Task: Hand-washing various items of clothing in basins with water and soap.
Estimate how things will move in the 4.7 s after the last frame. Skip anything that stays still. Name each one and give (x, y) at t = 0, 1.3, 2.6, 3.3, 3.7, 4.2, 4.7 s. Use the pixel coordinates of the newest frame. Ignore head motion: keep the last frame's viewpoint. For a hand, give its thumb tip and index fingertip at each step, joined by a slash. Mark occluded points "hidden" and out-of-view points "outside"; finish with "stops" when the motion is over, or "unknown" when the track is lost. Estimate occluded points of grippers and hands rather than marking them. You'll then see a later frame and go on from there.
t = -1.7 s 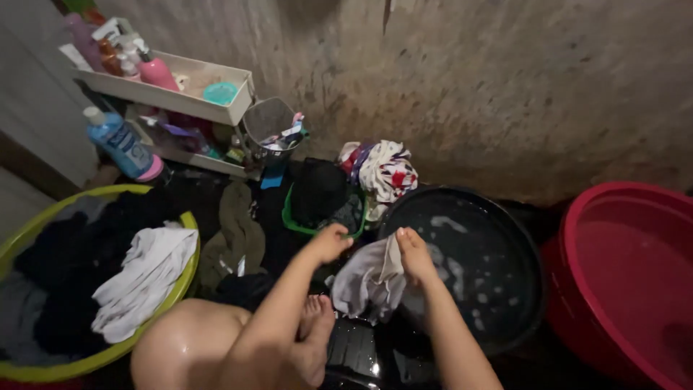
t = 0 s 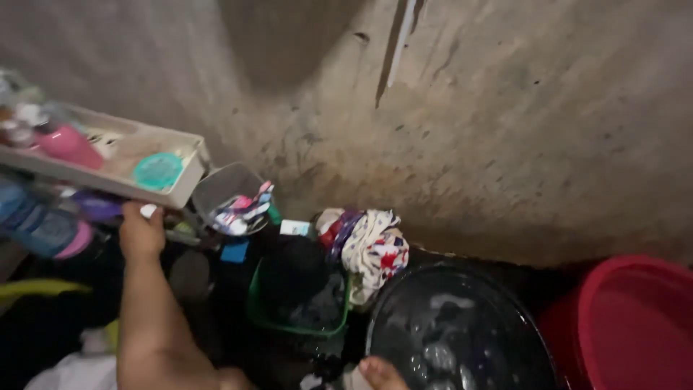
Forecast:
light grey garment: (352, 380) outside outside (384, 386) outside outside outside
small pink bottle with white flip cap: (146, 216) (396, 378) outside outside outside (416, 374) (385, 346)
left hand: (160, 211)/(139, 209) (385, 293)/(387, 310) (404, 324)/(423, 336) (396, 313)/(416, 323) (404, 325)/(420, 345) (395, 330)/(411, 337) (389, 348)/(379, 362)
right hand: (371, 375)/(367, 380) (381, 359)/(386, 339) outside/(501, 387) (522, 386)/(497, 349) (449, 371)/(436, 349) (414, 354)/(414, 325) (381, 339)/(383, 324)

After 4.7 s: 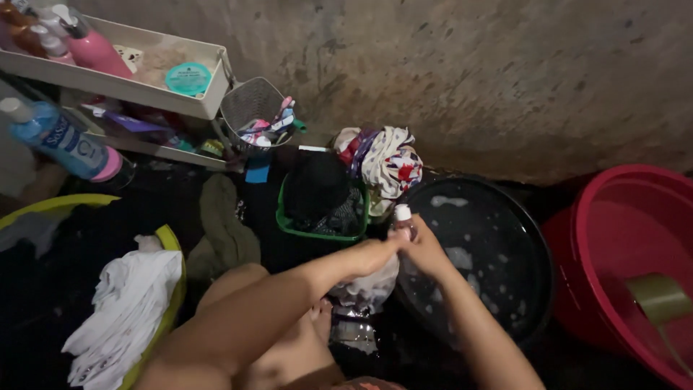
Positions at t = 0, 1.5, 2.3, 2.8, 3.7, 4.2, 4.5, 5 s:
light grey garment: (368, 286) (362, 255) (356, 289) (366, 260) (346, 275) (345, 285) (356, 276) (349, 299)
small pink bottle with white flip cap: (403, 224) (346, 348) stops
left hand: (404, 239)/(392, 258) (373, 216)/(371, 229) (369, 232)/(372, 237) (374, 230)/(384, 249) (362, 224)/(366, 241) (367, 252)/(364, 251) (366, 227)/(374, 243) (358, 245)/(361, 256)
right hand: (396, 233)/(398, 223) (400, 238)/(386, 240) (365, 251)/(365, 262) (367, 255)/(367, 259) (437, 255)/(431, 260) (395, 239)/(386, 237) (382, 239)/(372, 241) (360, 254)/(357, 249)

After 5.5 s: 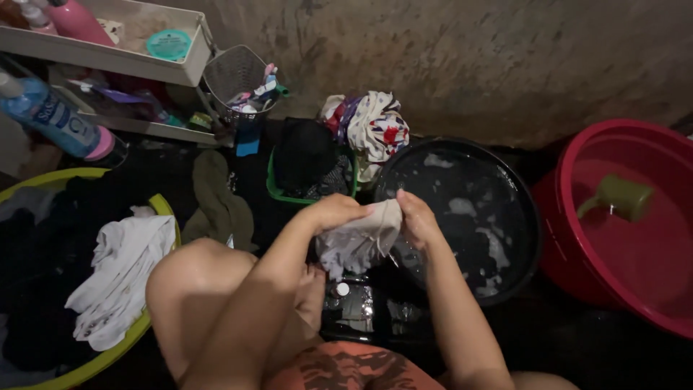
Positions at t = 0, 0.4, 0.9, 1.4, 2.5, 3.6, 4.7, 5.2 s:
light grey garment: (360, 235) (355, 235) (353, 251) (353, 258) (369, 228) (358, 225) (354, 228) (362, 248)
left hand: (366, 205)/(362, 214) (360, 213)/(359, 210) (367, 200)/(375, 214) (373, 211)/(380, 208) (364, 188)/(377, 203) (357, 190)/(366, 204) (347, 182)/(370, 202) (373, 239)/(370, 230)
right hand: (399, 192)/(390, 199) (386, 218)/(387, 221) (356, 216)/(354, 212) (352, 218)/(353, 216) (404, 193)/(394, 195) (369, 199)/(367, 201) (410, 188)/(409, 193) (392, 207)/(382, 215)

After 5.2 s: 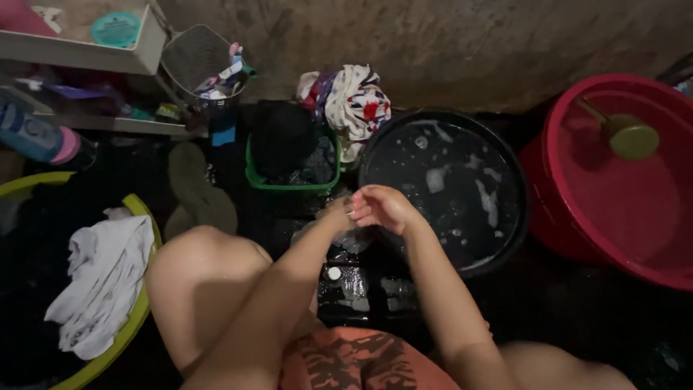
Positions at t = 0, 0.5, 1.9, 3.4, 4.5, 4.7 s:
light grey garment: (349, 233) (322, 231) (336, 241) (338, 243) (333, 249) (335, 235)
left hand: (358, 222)/(355, 214) (368, 238)/(363, 232) (355, 212)/(353, 213) (349, 207)/(345, 207) (348, 222)/(348, 215) (347, 202)/(347, 204)
right hand: (371, 188)/(361, 197) (403, 203)/(393, 207) (363, 195)/(356, 194) (419, 195)/(419, 197) (389, 195)/(385, 194) (397, 198)/(394, 192)

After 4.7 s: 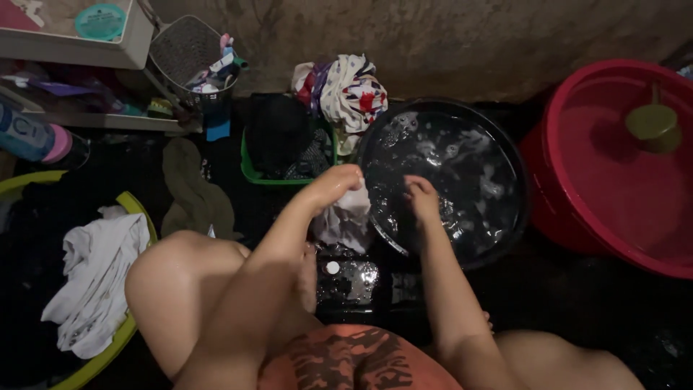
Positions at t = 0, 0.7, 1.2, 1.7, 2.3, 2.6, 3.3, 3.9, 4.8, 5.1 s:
light grey garment: (345, 218) (476, 283) (606, 324) (577, 351) (619, 347) (628, 349) (582, 341) (608, 332) (551, 327) (544, 319)
left hand: (358, 185)/(357, 187) (507, 263)/(507, 262) (611, 290)/(610, 306) (613, 316)/(602, 330) (648, 296)/(632, 305) (629, 318)/(642, 308) (653, 331)/(630, 323) (651, 300)/(630, 302) (587, 296)/(579, 309) (533, 272)/(537, 275)
right hand: (406, 183)/(403, 177) (544, 307)/(528, 302) (657, 336)/(658, 331) (628, 328)/(610, 329) outside outside (609, 364)/(598, 359) (666, 362)/(656, 355) (605, 311)/(601, 324) (615, 312)/(602, 317)

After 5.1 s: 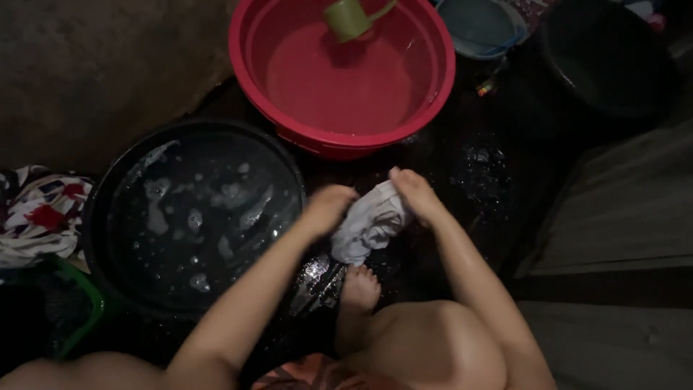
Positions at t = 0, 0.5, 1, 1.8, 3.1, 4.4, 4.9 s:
light grey garment: (370, 221) (361, 232) (361, 229) (369, 200) (376, 196) (392, 194) (362, 229)
left hand: (340, 194)/(346, 193) (306, 198)/(322, 201) (283, 207)/(293, 206) (340, 156)/(351, 162) (369, 149)/(380, 163) (355, 182)/(353, 174) (363, 154)/(376, 170)
right hand: (395, 171)/(395, 180) (355, 209)/(357, 201) (357, 202)/(360, 195) (385, 190)/(385, 190) (411, 174)/(406, 171) (407, 183)/(412, 167) (364, 174)/(373, 181)

